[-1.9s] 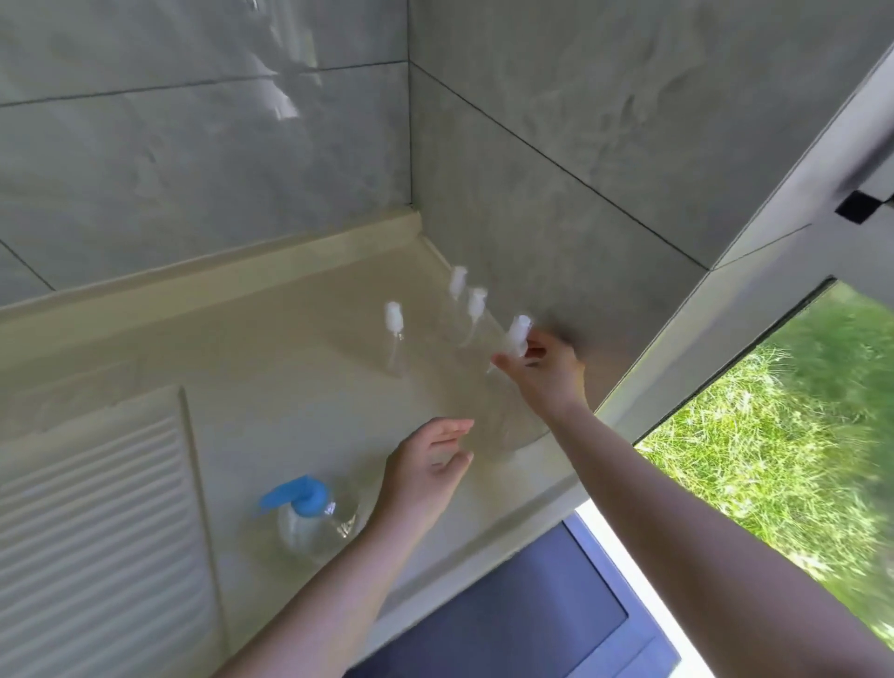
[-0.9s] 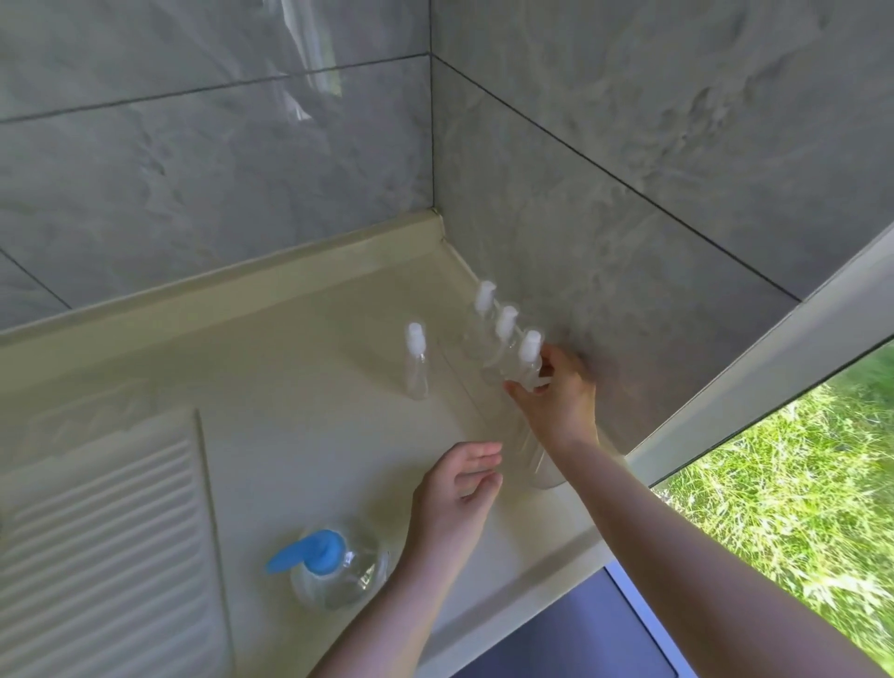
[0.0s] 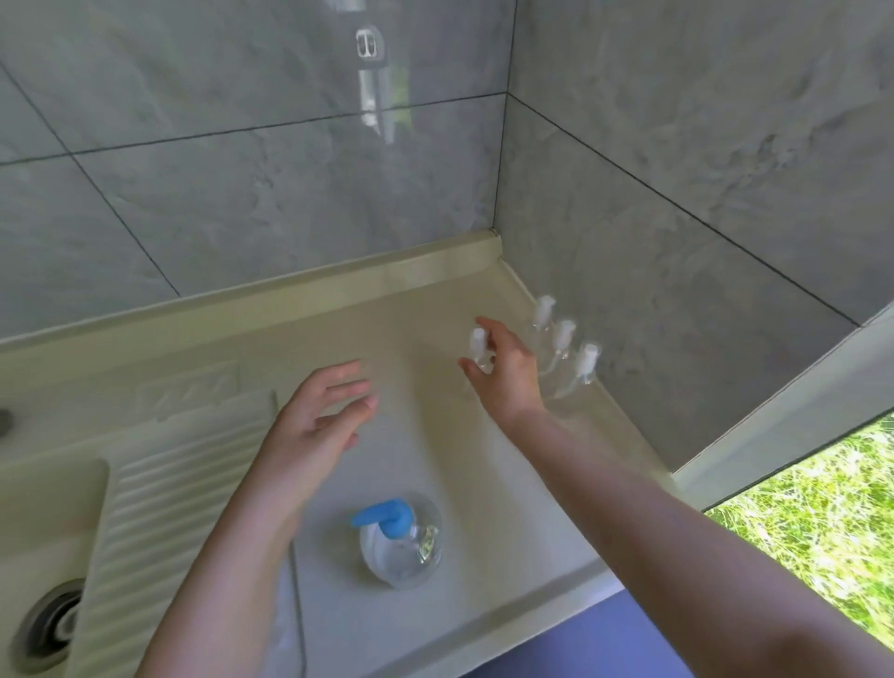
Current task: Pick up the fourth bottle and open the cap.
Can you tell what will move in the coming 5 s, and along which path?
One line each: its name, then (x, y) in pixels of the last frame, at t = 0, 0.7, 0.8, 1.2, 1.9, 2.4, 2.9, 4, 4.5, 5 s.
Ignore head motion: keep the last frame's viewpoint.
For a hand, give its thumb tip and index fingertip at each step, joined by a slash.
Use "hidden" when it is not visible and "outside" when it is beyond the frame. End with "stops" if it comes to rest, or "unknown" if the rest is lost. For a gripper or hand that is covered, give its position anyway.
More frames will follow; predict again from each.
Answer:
small clear bottle: (479, 373) (345, 421) (335, 440) (337, 555) (333, 621) (339, 626) (350, 619) (311, 623) (296, 615) (305, 588)
white spray nozzle cap with tube: (479, 343) (383, 354) (368, 376) (390, 508) (379, 571) (372, 576) (385, 574) (557, 417) (564, 528) (529, 533)
left hand: (371, 400)/(368, 367) (367, 455)/(342, 422) (353, 481)/(329, 466) (349, 631)/(304, 612) outside outside outside outside/(330, 671) (290, 677)/(305, 651) (321, 626)/(310, 611)
right hand: (466, 364)/(481, 324) (357, 385)/(363, 361) (340, 406)/(349, 367) (310, 496)/(390, 532) (303, 643)/(368, 439) outside/(376, 465) (351, 648)/(346, 517) (527, 435)/(559, 366) (530, 513)/(555, 517) (518, 528)/(537, 529)

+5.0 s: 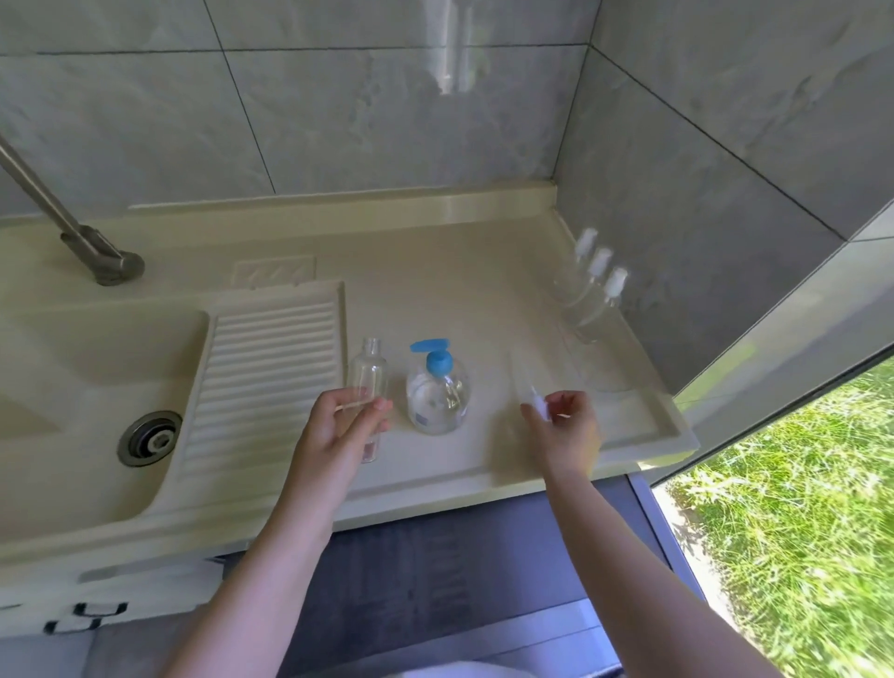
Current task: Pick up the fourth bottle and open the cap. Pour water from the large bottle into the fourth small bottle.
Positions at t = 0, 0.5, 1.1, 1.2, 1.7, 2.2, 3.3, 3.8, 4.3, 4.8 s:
small clear bottle: (366, 393) (371, 388) (364, 395) (364, 404) (378, 381) stops
left hand: (383, 399)/(374, 394) (387, 394)/(375, 386) (386, 413)/(363, 397) (385, 418)/(357, 402) (388, 403)/(368, 376) (391, 392)/(374, 363) (392, 395)/(379, 361) stops
right hand: (531, 402)/(547, 405) (528, 399)/(540, 402) (522, 396)/(526, 378) (504, 369)/(506, 352) (415, 294)/(409, 298) (419, 297)/(406, 306) (429, 291)/(416, 296) (426, 281)/(423, 288) (428, 272)/(420, 279) (426, 281)/(425, 285)

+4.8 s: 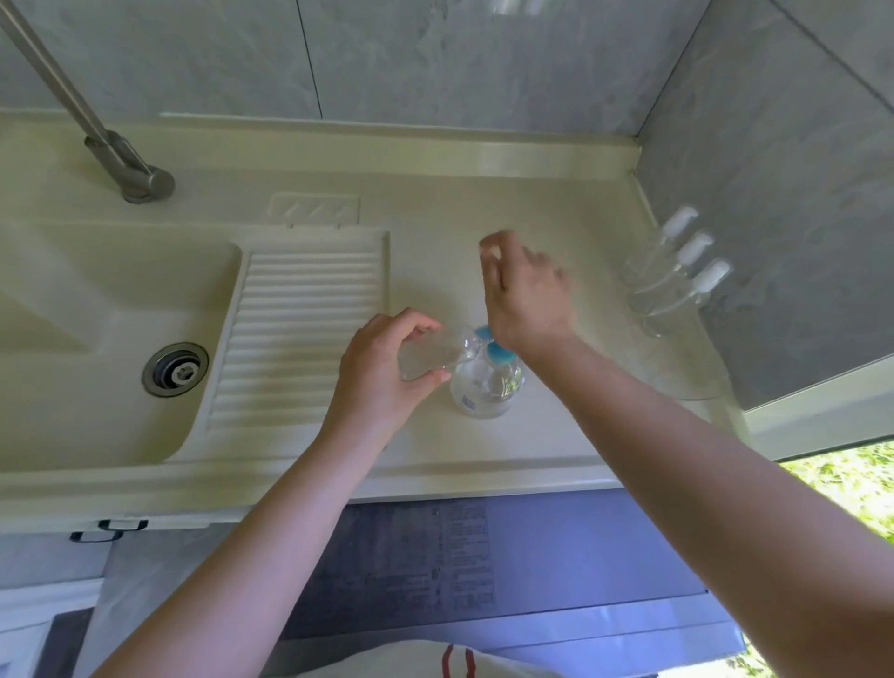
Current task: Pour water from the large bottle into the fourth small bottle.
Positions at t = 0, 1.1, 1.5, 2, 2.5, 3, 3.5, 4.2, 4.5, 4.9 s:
right hand: (499, 249)/(494, 253) (512, 266)/(504, 269) (510, 269)/(504, 269) (508, 261)/(503, 259) (505, 261)/(501, 257) (505, 264)/(501, 254) (509, 275)/(503, 268) (511, 243)/(513, 230) (510, 259)/(510, 247) (509, 266)/(511, 251)

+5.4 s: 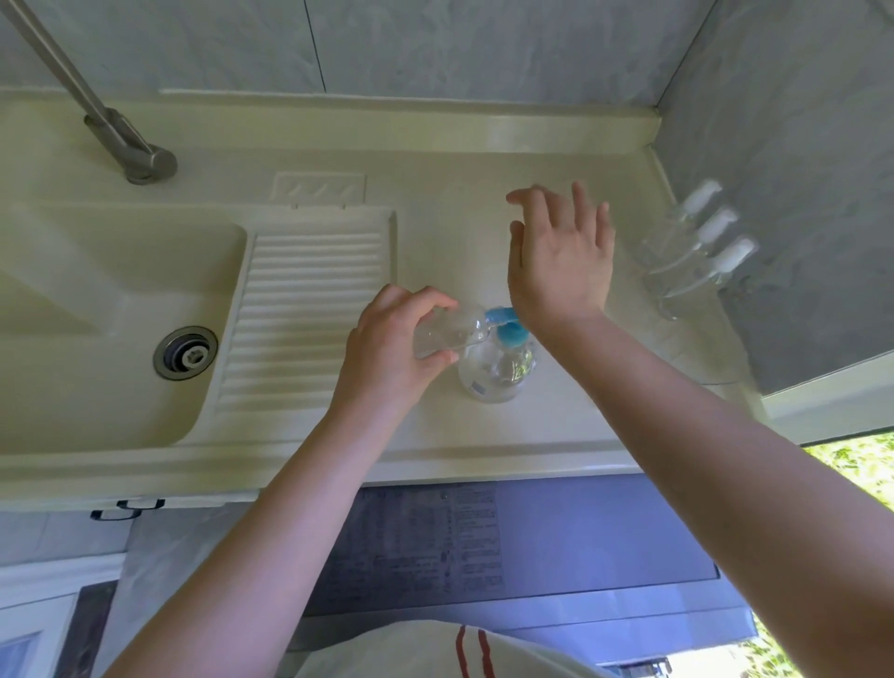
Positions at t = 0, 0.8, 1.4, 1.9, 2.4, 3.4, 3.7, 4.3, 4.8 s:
right hand: (533, 225)/(523, 197) (537, 245)/(514, 212) (533, 223)/(521, 197) (524, 244)/(510, 219) (519, 258)/(503, 243) (533, 260)/(504, 234) (523, 269)/(494, 250) (523, 237)/(509, 218) (512, 237)/(503, 217)

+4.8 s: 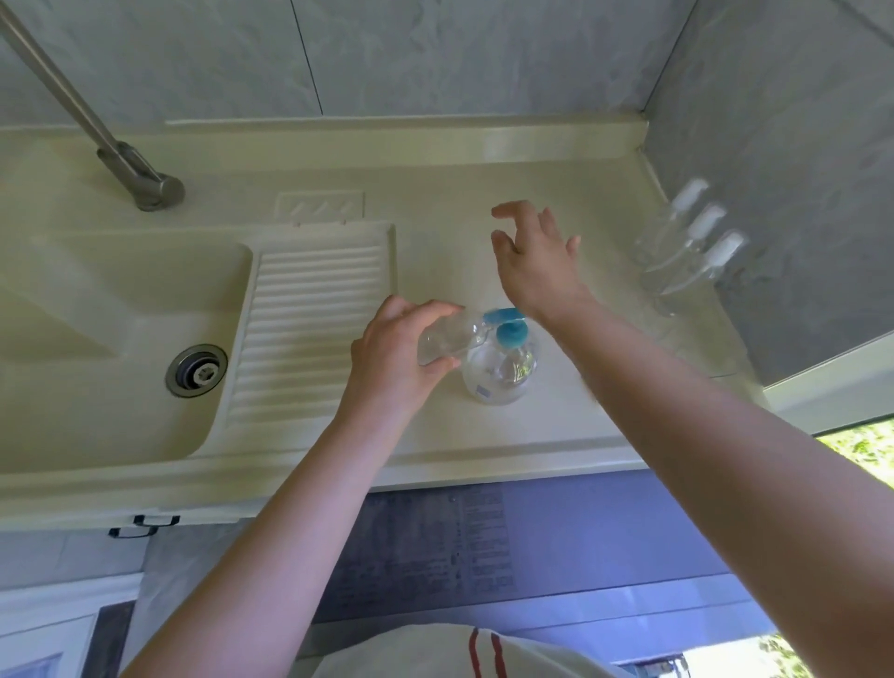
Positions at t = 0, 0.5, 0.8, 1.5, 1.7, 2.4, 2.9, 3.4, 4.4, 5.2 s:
right hand: (505, 241)/(496, 223) (506, 254)/(493, 237) (502, 233)/(502, 224) (506, 263)/(492, 255) (506, 244)/(498, 241) (500, 245)/(493, 243) (505, 247)/(496, 247) (508, 250)/(496, 252) (512, 250)/(496, 251) (494, 244)/(486, 235)

